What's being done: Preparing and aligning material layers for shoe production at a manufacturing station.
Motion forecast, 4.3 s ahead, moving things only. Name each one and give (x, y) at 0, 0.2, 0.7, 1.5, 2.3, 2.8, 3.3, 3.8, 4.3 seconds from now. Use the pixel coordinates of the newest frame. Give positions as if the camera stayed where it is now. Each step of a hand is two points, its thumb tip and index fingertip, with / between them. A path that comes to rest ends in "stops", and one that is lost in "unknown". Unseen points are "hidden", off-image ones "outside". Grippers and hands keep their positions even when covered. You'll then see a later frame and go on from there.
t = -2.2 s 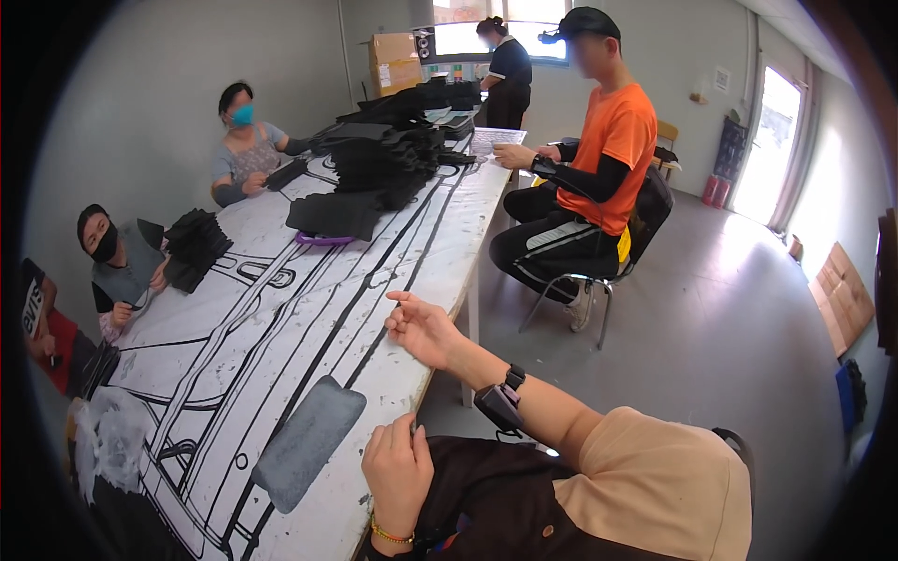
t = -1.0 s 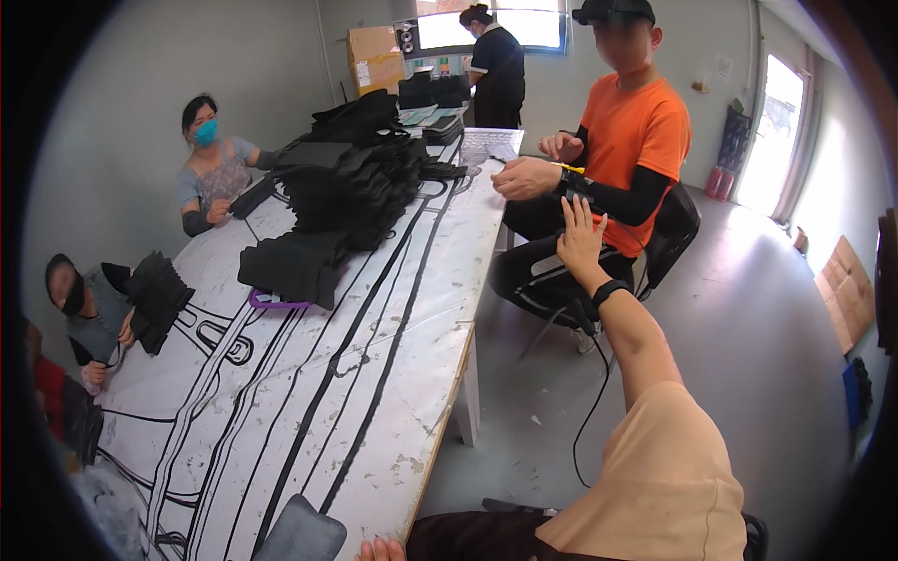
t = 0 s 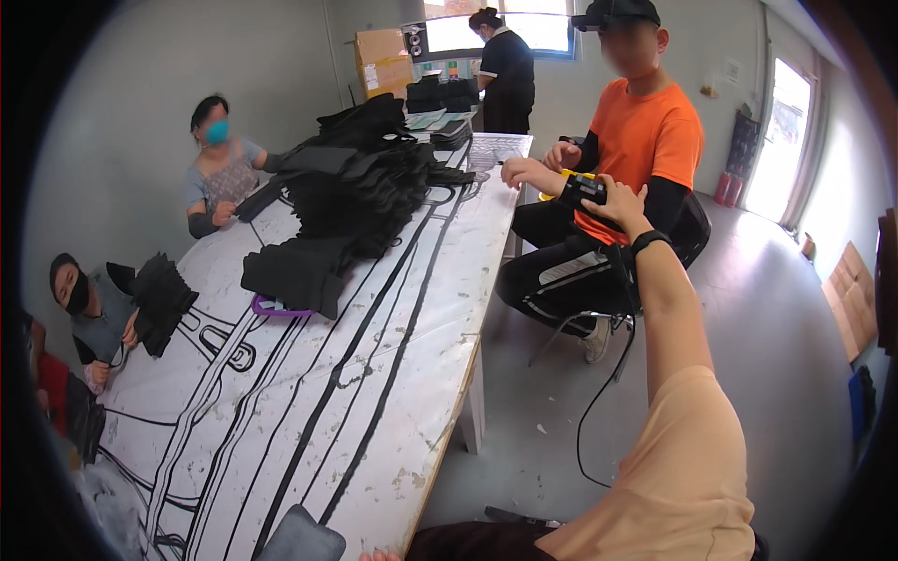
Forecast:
right hand: (581, 209)/(601, 178) (600, 204)/(607, 186) (613, 192)/(617, 213) (527, 342)/(511, 367) (565, 231)/(588, 212) (574, 180)/(582, 163) (500, 192)/(487, 185) (281, 347)/(267, 332) (277, 310)/(269, 294)

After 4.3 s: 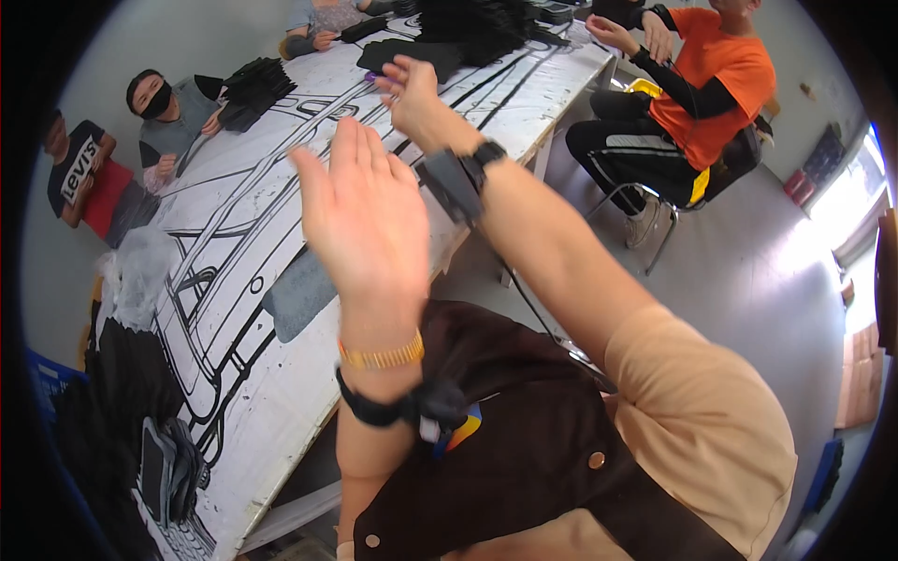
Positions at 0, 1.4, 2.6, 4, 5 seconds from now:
left hand: (293, 147)/(359, 120) (390, 364)/(388, 355) (380, 354)/(381, 347) (222, 301)/(237, 301) (242, 303)/(254, 305)
right hand: (405, 61)/(395, 57) (420, 178)/(411, 182) (422, 198)/(414, 200) (369, 119)/(356, 125) (657, 55)/(649, 46)

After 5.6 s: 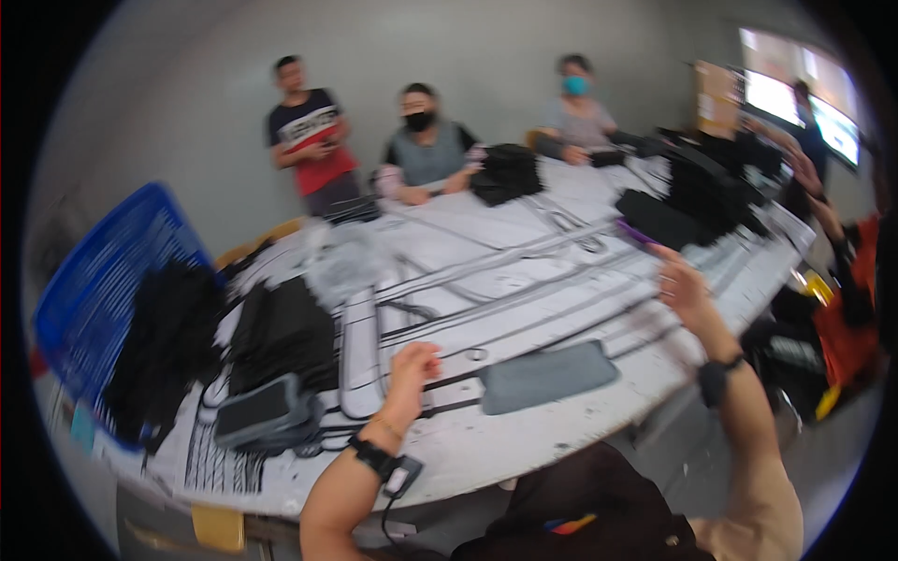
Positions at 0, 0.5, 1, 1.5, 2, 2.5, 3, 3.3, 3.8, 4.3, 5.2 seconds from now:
left hand: (428, 348)/(437, 352) (417, 356)/(422, 361) (429, 360)/(436, 364) (435, 362)/(438, 365) (452, 391)/(450, 384) (447, 401)/(447, 394) (441, 406)/(445, 398) (445, 414)/(451, 401) (450, 420)/(456, 409) (422, 445)/(421, 438) (284, 330)/(270, 318)
right hand: (670, 265)/(652, 245) (595, 275)/(580, 265) (597, 286)/(583, 275) (590, 279)/(576, 270) (581, 292)/(569, 283) (566, 314)/(551, 311) (581, 332)/(572, 317) (604, 368)/(601, 339) (602, 375)/(599, 341) (582, 383)/(577, 340) (584, 355)/(572, 328)

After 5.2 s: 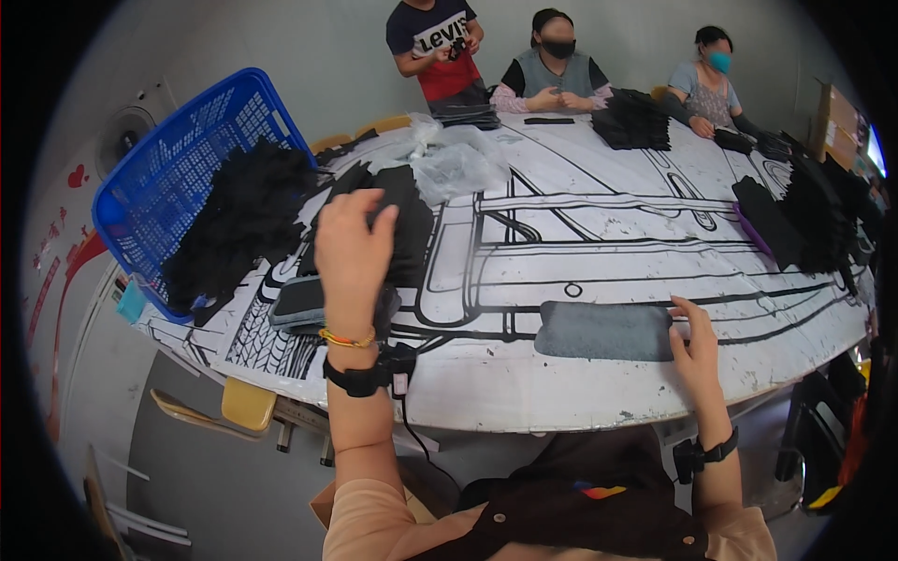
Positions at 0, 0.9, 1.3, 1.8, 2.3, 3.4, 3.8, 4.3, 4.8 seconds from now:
black rectangular fabric piece: hidden (348, 123) (636, 307) (621, 318) (620, 312) (604, 330) stops
left hand: (386, 210)/(374, 196) (329, 156)/(333, 161) (553, 267)/(556, 286) (553, 293)/(558, 310) (561, 311)/(552, 292) (541, 343)/(527, 329) stops
right hand: (678, 331)/(678, 299) (683, 330)/(682, 304) (687, 334)/(673, 324) (683, 333)/(684, 347) (677, 329)/(687, 336) (667, 344)/(677, 351) stops

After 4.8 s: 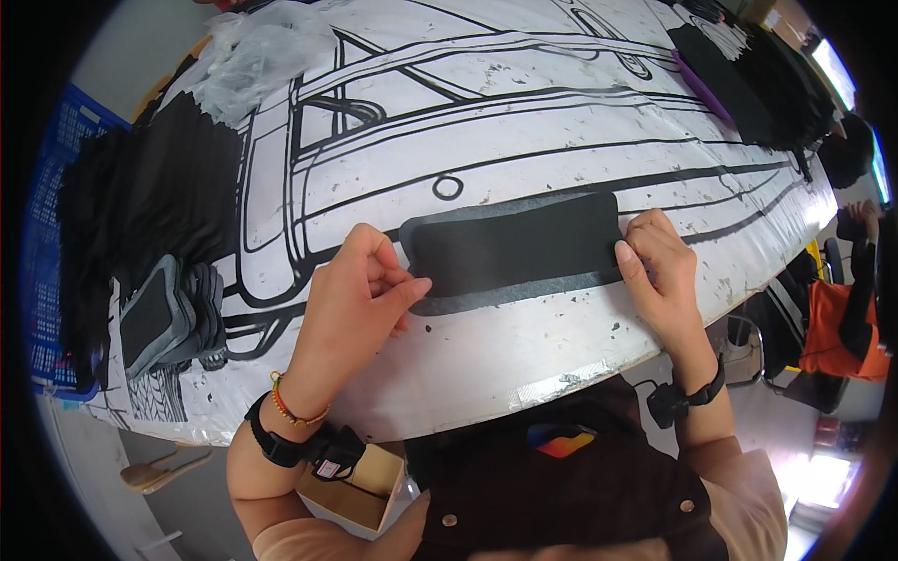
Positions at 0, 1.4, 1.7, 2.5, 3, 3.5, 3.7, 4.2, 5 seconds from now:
left hand: (421, 282)/(390, 271) (428, 288)/(399, 281) (428, 283)/(401, 277) (387, 235)/(377, 235) (427, 280)/(440, 248) (430, 279)/(440, 252) (412, 255)/(415, 241) (388, 216)/(387, 209) (465, 307)/(471, 233)
right hand: (617, 247)/(634, 260) (616, 254)/(626, 264) (610, 250)/(626, 265) (610, 248)/(632, 265) (605, 252)/(630, 271) (615, 247)/(638, 265) (630, 231)/(638, 247) (636, 227)/(635, 236) (522, 288)/(525, 235)

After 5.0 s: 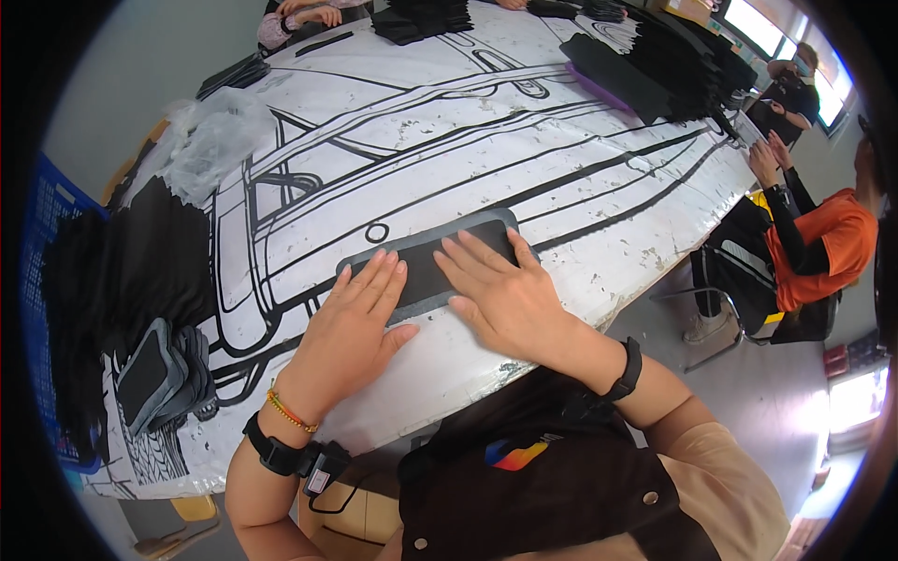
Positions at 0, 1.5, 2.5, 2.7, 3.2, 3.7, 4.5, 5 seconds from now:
gray rounded rectangular pad: (427, 269) (418, 308) (150, 369) (145, 364) (149, 367) (139, 378) stops
black rectangular fabric piece: (427, 266) (420, 307) (147, 370) (142, 365) (146, 366) (134, 380) stops
left hand: (409, 328)/(402, 266) (383, 322)/(347, 296) (123, 383)/(96, 355) (119, 379)/(103, 362) (122, 362)/(104, 344) (343, 277)/(337, 271) (346, 276)/(345, 277) (347, 276)/(345, 277)
right hand: (452, 302)/(447, 258) (558, 258)/(553, 254) (565, 257)/(560, 260) (561, 255)/(556, 257) (560, 268)/(555, 267) (541, 191)/(532, 208) (492, 146)/(482, 158) (491, 150)/(481, 161)

